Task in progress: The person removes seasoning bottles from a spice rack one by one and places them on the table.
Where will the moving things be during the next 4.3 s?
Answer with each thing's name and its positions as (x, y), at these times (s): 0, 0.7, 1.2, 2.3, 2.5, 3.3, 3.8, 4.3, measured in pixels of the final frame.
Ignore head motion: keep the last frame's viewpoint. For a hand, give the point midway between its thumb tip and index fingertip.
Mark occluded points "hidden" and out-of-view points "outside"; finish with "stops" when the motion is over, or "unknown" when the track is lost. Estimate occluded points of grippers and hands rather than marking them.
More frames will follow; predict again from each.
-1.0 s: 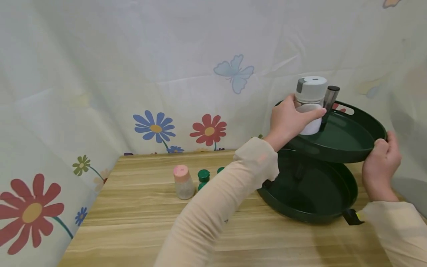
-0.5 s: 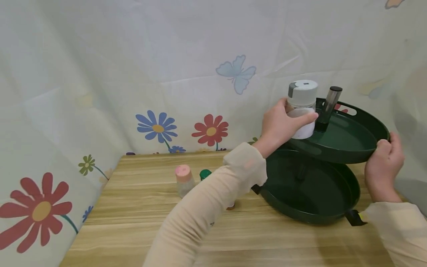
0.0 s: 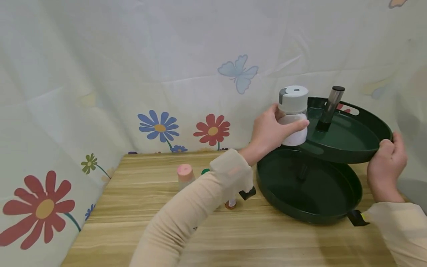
white seasoning bottle with gray cap: (293, 116) (270, 130) (253, 138) (212, 156) (206, 160) (187, 176) (184, 185) (184, 192)
left hand: (297, 117) (275, 129) (258, 137) (220, 153) (213, 157) (195, 171) (191, 181) (191, 187)
right hand: (386, 135) (384, 135) (389, 136) (384, 134) (384, 134) (383, 134) (360, 139) (333, 150)

